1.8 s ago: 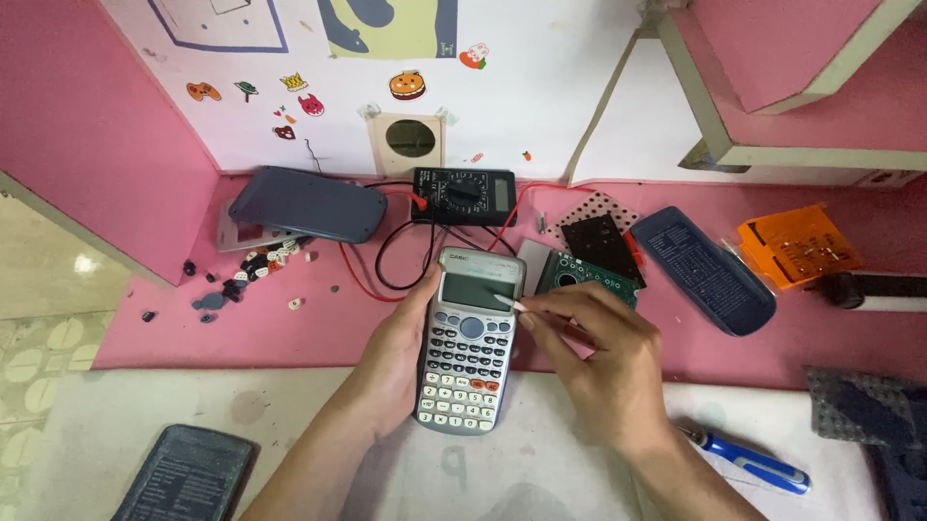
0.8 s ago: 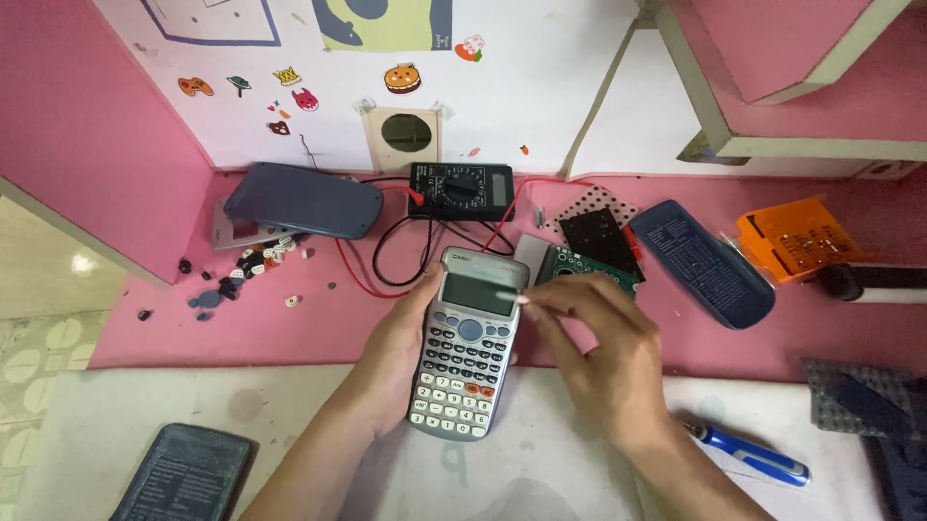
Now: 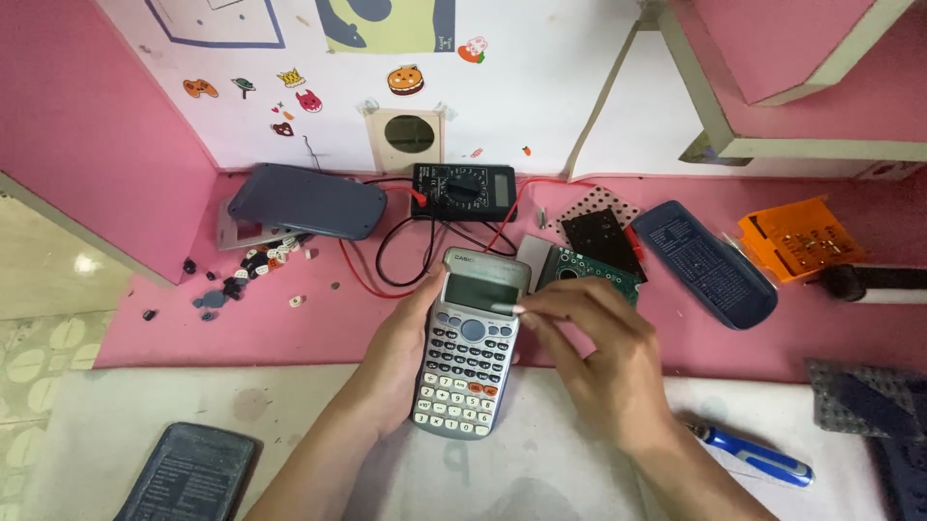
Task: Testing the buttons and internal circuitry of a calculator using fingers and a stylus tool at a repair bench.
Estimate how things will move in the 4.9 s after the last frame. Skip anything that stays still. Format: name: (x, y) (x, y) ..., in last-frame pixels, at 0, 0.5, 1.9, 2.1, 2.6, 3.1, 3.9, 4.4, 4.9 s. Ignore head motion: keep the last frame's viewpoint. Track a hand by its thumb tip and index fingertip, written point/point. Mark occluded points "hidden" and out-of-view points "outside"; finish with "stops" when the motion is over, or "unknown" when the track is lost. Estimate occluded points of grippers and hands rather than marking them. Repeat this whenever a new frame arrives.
silver Casio scientific calculator: (471, 344) (468, 346) (471, 351) (471, 350) (472, 349) (474, 343) (465, 321) (459, 309) (457, 304)
pink stylus tool: (572, 327) (571, 328) (587, 314) (580, 319) (576, 323) (573, 323) (557, 331) (549, 350) (548, 353)
left hand: (440, 267)/(492, 295) (439, 267)/(495, 292) (446, 268)/(492, 297) (447, 268)/(494, 298) (445, 268)/(488, 298) (441, 269)/(484, 290) (413, 261)/(479, 256) (403, 264)/(471, 252) (408, 271)/(457, 240)
right hand: (533, 318)/(529, 301) (534, 313)/(531, 299) (550, 304)/(544, 287) (542, 308)/(536, 291) (537, 312)/(532, 296) (533, 316)/(528, 299) (532, 322)/(527, 320) (509, 347)/(507, 327) (499, 352)/(499, 343)

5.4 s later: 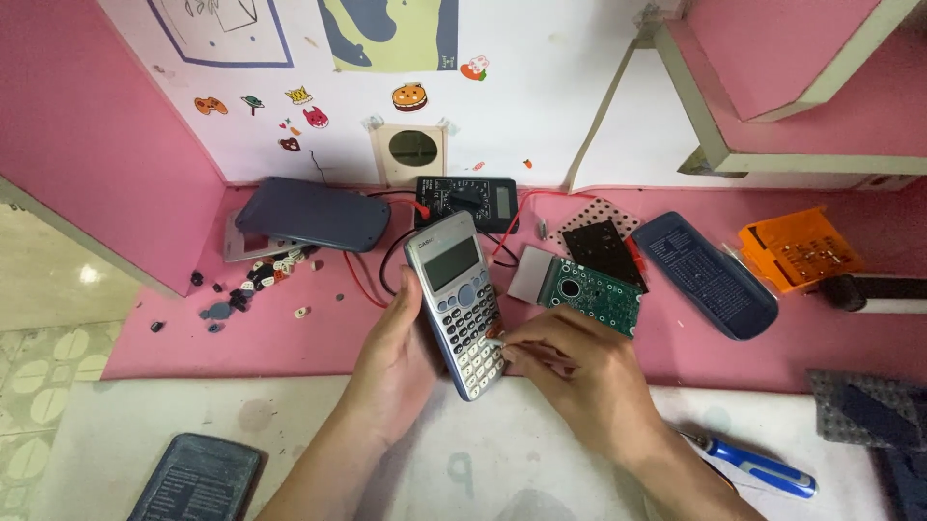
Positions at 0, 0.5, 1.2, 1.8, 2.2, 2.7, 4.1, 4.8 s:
silver Casio scientific calculator: (458, 307) (458, 307) (442, 303) (467, 323) stops
pink stylus tool: (553, 360) (555, 360) (559, 346) (592, 332) (582, 369) (560, 377) (554, 396) (568, 387)
left hand: (408, 273)/(475, 249) (403, 281)/(454, 254) (374, 269)/(460, 260) (408, 275)/(509, 286) (412, 275)/(521, 297) (411, 273)/(514, 288) stops
right hand: (509, 352)/(509, 345) (508, 358)/(510, 349) (530, 345)/(526, 310) (582, 333)/(521, 316) (543, 348)/(503, 349) (510, 371)/(520, 369) (504, 389)/(519, 393) (525, 380)/(538, 389)

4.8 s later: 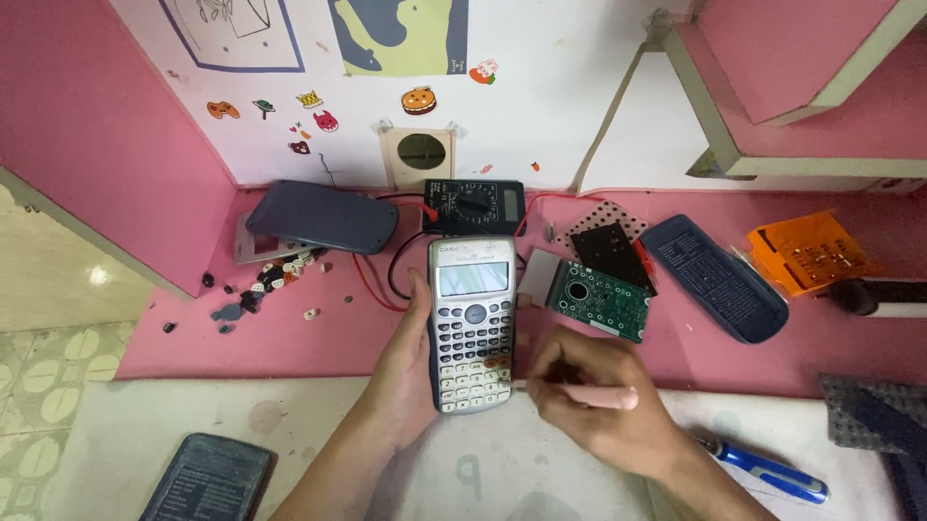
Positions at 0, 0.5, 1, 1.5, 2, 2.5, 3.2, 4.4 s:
pink stylus tool: (574, 392) (586, 387) (578, 385) (583, 389) (582, 378) (569, 373) (566, 395) (579, 368)
right hand: (530, 385)/(543, 394) (538, 378)/(547, 383) (540, 377)/(548, 385) (534, 380)/(545, 381) (539, 369)/(547, 373) (529, 374)/(540, 354) (519, 389)/(533, 389) (530, 376)/(542, 349)

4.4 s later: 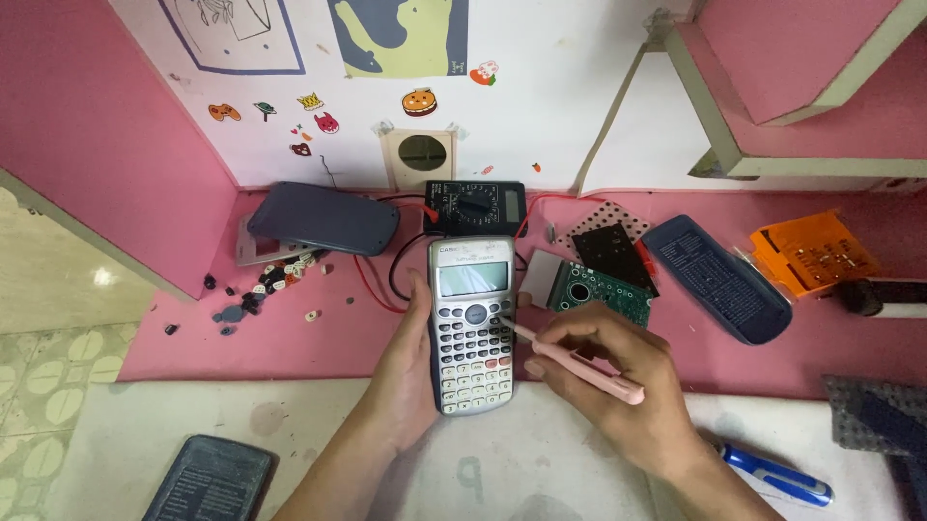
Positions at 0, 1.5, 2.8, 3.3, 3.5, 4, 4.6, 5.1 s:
pink stylus tool: (578, 365) (560, 403) (582, 369) (583, 357) (573, 365) (585, 359) (583, 368) (583, 366)
right hand: (530, 373)/(541, 346) (509, 409)/(514, 389) (573, 350)/(572, 344) (577, 342)/(575, 329) (566, 351)/(566, 333) (578, 342)/(577, 328) (580, 349)/(579, 347) (584, 348)/(580, 345)

